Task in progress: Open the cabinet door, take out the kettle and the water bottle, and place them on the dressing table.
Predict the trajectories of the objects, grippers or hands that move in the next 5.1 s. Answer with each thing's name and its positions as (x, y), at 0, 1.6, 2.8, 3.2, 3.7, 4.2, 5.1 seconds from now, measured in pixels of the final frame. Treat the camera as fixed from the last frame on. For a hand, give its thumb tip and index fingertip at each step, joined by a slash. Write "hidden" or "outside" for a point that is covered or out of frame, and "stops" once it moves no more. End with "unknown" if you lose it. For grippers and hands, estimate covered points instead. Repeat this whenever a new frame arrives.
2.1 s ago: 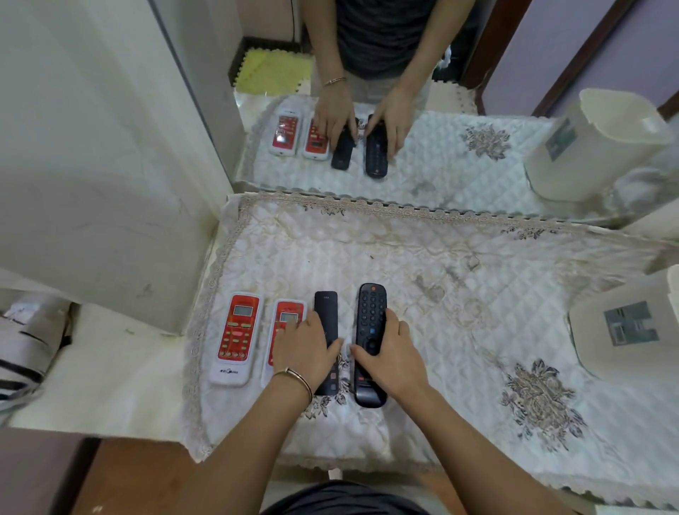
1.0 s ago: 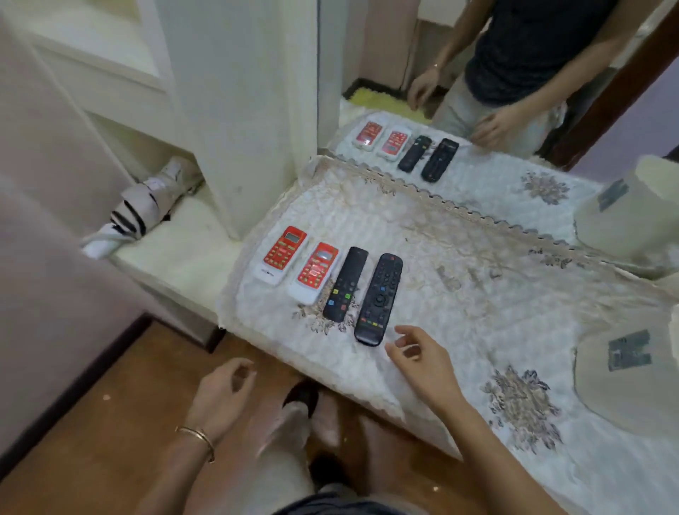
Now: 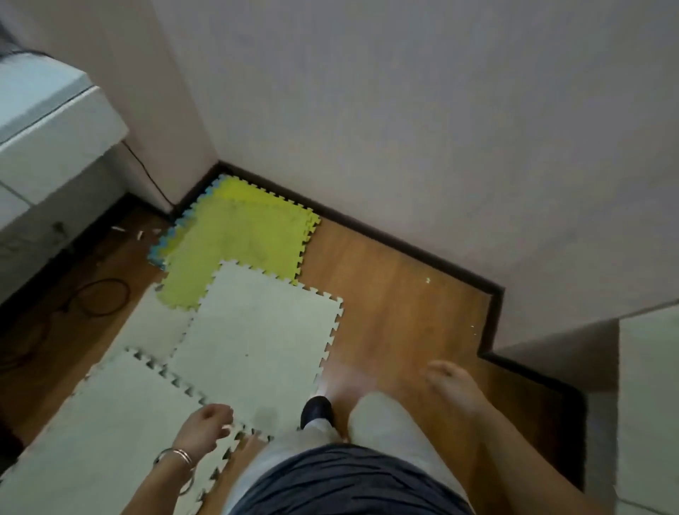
left hand: (232, 410)/(234, 416) (130, 212)/(134, 215) outside outside unknown
right hand: (426, 372)/(421, 367) (265, 155)/(266, 154) outside outside unknown

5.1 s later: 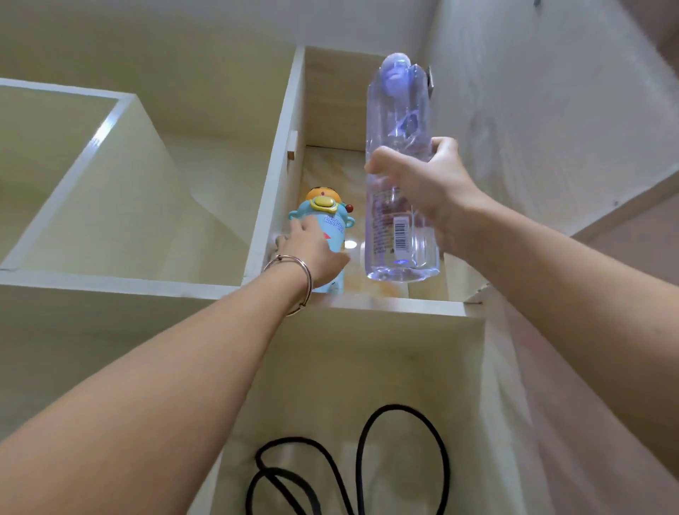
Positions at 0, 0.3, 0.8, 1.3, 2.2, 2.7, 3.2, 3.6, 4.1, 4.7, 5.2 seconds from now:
blue cartoon character kettle: (323, 236) (321, 239) (328, 164) hidden hidden hidden hidden hidden hidden hidden hidden
clear plastic water bottle: (401, 172) (409, 201) (435, 186) (126, 509) hidden hidden hidden hidden hidden hidden hidden
left hand: (349, 245)/(311, 219) (354, 268)/(296, 236) (370, 195)/(305, 138) unknown
right hand: (371, 163)/(404, 149) (378, 194)/(411, 172) (401, 172)/(438, 161) unknown

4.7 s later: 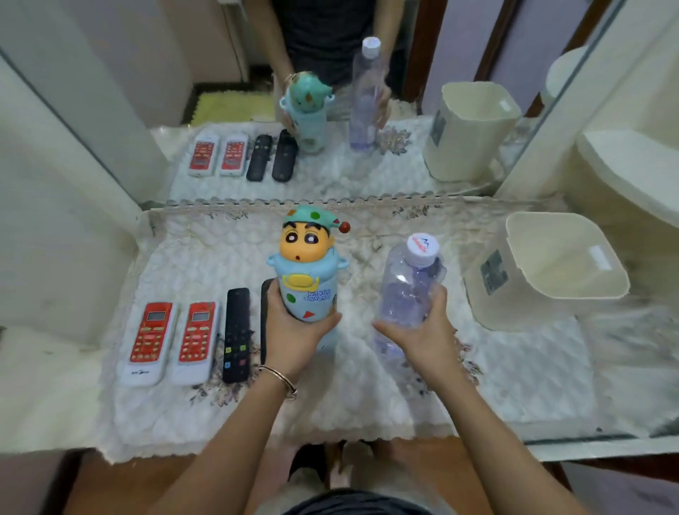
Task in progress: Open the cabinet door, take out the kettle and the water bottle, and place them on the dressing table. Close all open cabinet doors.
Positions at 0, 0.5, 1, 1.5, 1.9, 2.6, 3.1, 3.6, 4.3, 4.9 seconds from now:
blue cartoon character kettle: (308, 285) (319, 289) (319, 281) (318, 288) (317, 291) (319, 302) hidden hidden hidden hidden
clear plastic water bottle: (406, 297) (391, 288) (385, 282) (387, 287) (384, 287) (384, 287) hidden hidden hidden hidden
left hand: (339, 315)/(301, 282) (353, 317)/(305, 283) (340, 316)/(316, 282) (340, 324)/(305, 294) (333, 331)/(312, 290) outside outside outside outside unknown
right hand: (374, 322)/(411, 288) (364, 318)/(397, 272) (366, 320)/(384, 285) (359, 318)/(388, 286) (368, 337)/(405, 296) outside outside outside unknown

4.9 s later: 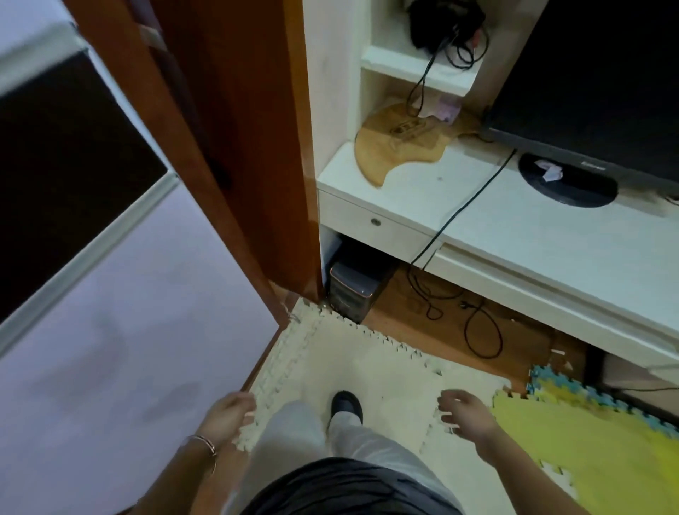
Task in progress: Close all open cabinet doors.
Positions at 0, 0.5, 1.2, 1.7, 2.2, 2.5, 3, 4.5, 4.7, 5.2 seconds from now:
left hand: (251, 403)/(257, 405) (263, 322)/(261, 327) (341, 16)/(349, 4) unknown
right hand: (440, 399)/(439, 400) (417, 343)/(416, 345) (461, 60)/(460, 51) unknown

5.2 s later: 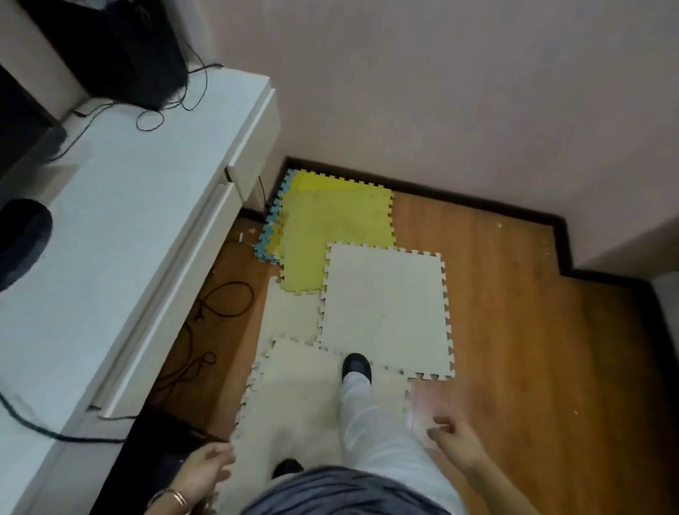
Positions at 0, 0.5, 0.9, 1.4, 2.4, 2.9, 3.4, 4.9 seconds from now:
left hand: (231, 461)/(236, 457) (291, 273)/(294, 274) (282, 217)/(284, 223) (284, 146)/(283, 150) (284, 150)/(289, 157) outside unknown
right hand: (430, 438)/(434, 428) (445, 279)/(442, 279) (421, 227)/(420, 231) (385, 124)/(385, 133) (296, 62)/(295, 70) outside unknown

